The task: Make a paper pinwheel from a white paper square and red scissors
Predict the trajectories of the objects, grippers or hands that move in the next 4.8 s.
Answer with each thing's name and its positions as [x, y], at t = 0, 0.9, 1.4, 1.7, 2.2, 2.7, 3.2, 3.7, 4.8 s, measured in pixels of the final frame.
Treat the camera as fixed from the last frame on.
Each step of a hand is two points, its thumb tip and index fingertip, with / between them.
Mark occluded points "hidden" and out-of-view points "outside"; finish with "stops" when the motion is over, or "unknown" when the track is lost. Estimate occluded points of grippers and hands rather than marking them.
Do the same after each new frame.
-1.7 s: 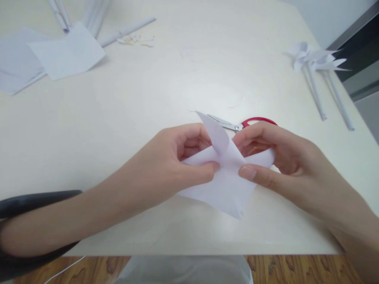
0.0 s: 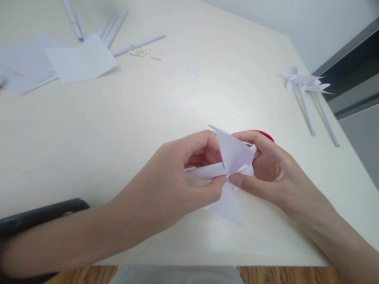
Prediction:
white paper pinwheel head: [228, 172] [229, 173] [228, 172] [228, 171] [225, 166] [225, 160] [223, 160] [223, 162] [228, 162]
left hand: [223, 177]/[226, 173] [230, 177]/[230, 169] [227, 174]/[242, 150] [225, 176]/[242, 152] [221, 171]/[226, 161] [220, 166]/[229, 155] [219, 173]/[226, 164] [223, 170]/[225, 164] [223, 171]/[227, 161]
right hand: [228, 179]/[229, 145] [232, 177]/[238, 137] [235, 176]/[239, 137] [234, 174]/[240, 138] [221, 213]/[220, 216] [233, 198]/[221, 196] [237, 196]/[228, 196] [235, 201]/[230, 203] [244, 176]/[246, 186]

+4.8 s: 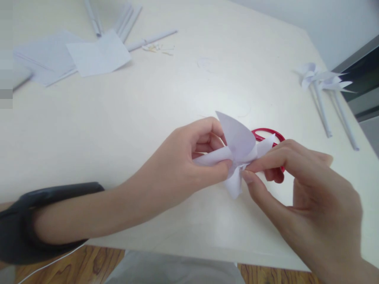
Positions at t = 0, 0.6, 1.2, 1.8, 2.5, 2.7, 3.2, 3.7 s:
white paper pinwheel head: [237, 156] [237, 158] [239, 159] [240, 161] [239, 164] [237, 165] [233, 155] [213, 111]
left hand: [232, 164]/[237, 154] [234, 168]/[239, 155] [233, 171]/[241, 156] [245, 176]/[240, 157] [238, 164]/[244, 149] [238, 170]/[245, 156] [225, 162]/[240, 141] [216, 116]/[207, 92]
right hand: [253, 171]/[255, 181] [247, 173]/[250, 180] [245, 177]/[250, 180] [245, 176]/[256, 180] [244, 166]/[255, 135] [239, 172]/[256, 126] [232, 160]/[250, 117] [209, 111]/[228, 68]

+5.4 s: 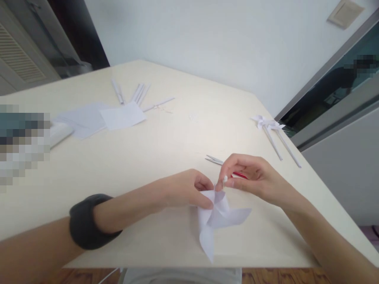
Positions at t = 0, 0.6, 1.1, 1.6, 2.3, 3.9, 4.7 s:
white paper pinwheel head: [217, 213] [216, 203] [213, 203] [213, 203] [214, 204] [217, 179] [215, 174]
small white-tipped wooden pin: [224, 181] [216, 193] [213, 196] [212, 198] [213, 198] hidden hidden
left hand: [213, 207]/[218, 204] [208, 202]/[213, 203] [209, 201]/[215, 203] [209, 201]/[216, 201] [211, 199]/[220, 196] [218, 177]/[219, 183] [218, 176]/[216, 176]
right hand: [228, 180]/[224, 179] [221, 194]/[220, 194] [220, 193]/[218, 197] [221, 192]/[220, 199] [228, 192]/[236, 206] [229, 178]/[227, 181] [270, 144]/[261, 150]

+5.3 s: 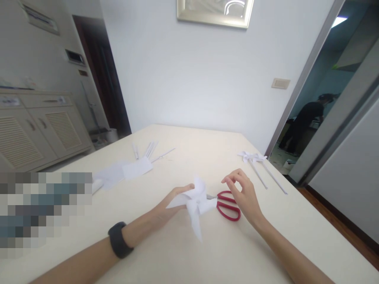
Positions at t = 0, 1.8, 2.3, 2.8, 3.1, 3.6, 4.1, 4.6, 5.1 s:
white paper pinwheel head: [195, 202] [205, 192] [206, 189] [214, 187] [214, 194] [205, 206] [203, 211] [201, 215] [199, 215]
rolled white paper stick: [135, 152] hidden hidden [155, 133] [178, 173] [175, 179] [184, 184] [185, 188] [184, 187]
small white-tipped wooden pin: hidden hidden hidden hidden hidden [201, 204] [197, 209] [197, 211] hidden
left hand: [198, 204]/[200, 200] [158, 151]/[158, 148] [146, 152]/[145, 148] [164, 151]/[166, 153] [195, 196]/[195, 196] [194, 205]/[194, 205] [194, 208]/[194, 207] [194, 207]/[194, 210] [196, 212]/[195, 215]
right hand: [229, 179]/[224, 186] [213, 193]/[210, 194] [214, 191]/[211, 191] [219, 186]/[217, 188] [217, 191]/[218, 195] [209, 204]/[209, 205] [205, 207]/[205, 208] [205, 209]/[204, 211] [201, 213]/[202, 216]

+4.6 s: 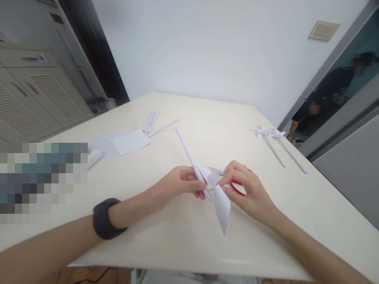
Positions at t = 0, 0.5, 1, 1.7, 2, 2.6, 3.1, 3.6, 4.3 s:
white paper pinwheel head: [217, 193] [213, 193] [217, 176] [207, 160] [198, 149] [198, 138] [192, 143] [186, 152] [194, 165]
rolled white paper stick: [193, 162] [188, 160] [168, 154] [198, 220] [201, 217] [212, 206] [211, 207] [212, 207] [229, 168]
left hand: [209, 185]/[208, 187] [212, 191]/[210, 193] [204, 174]/[209, 174] [210, 185]/[210, 178] [204, 175]/[202, 166] [194, 160]/[198, 152] [189, 155]/[193, 158] [189, 161]/[190, 165] [189, 166]/[189, 163]
right hand: [221, 187]/[220, 189] [217, 191]/[218, 195] [229, 174]/[223, 175] [242, 162]/[237, 162] [218, 184]/[209, 195] [213, 223]/[205, 223] [218, 220]/[207, 225] [221, 219]/[208, 223] [234, 172]/[234, 169]

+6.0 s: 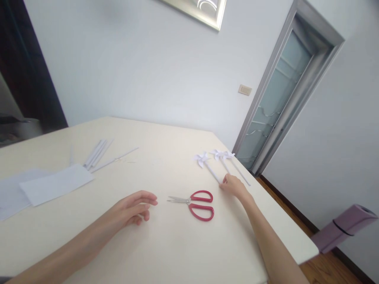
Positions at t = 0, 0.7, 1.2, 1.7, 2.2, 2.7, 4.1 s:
white paper pinwheel head: [202, 159] [205, 154] [211, 154] stops
rolled white paper stick: [213, 174] [216, 167] [218, 167] [215, 169] stops
red-handled scissors: [191, 201] [191, 201] [191, 201] [191, 201] [188, 205] [178, 215] [183, 198]
left hand: [154, 202]/[156, 200] [156, 208]/[157, 209] [152, 210]/[157, 210] [143, 210]/[153, 207] [144, 210]/[153, 209] [147, 206]/[156, 196] [149, 194]/[152, 194]
right hand: [223, 183]/[224, 179] [223, 179]/[226, 176] [223, 179]/[225, 176] [213, 181]/[215, 177] [191, 202]/[193, 201] [191, 215]/[181, 212] [188, 203]/[190, 199]

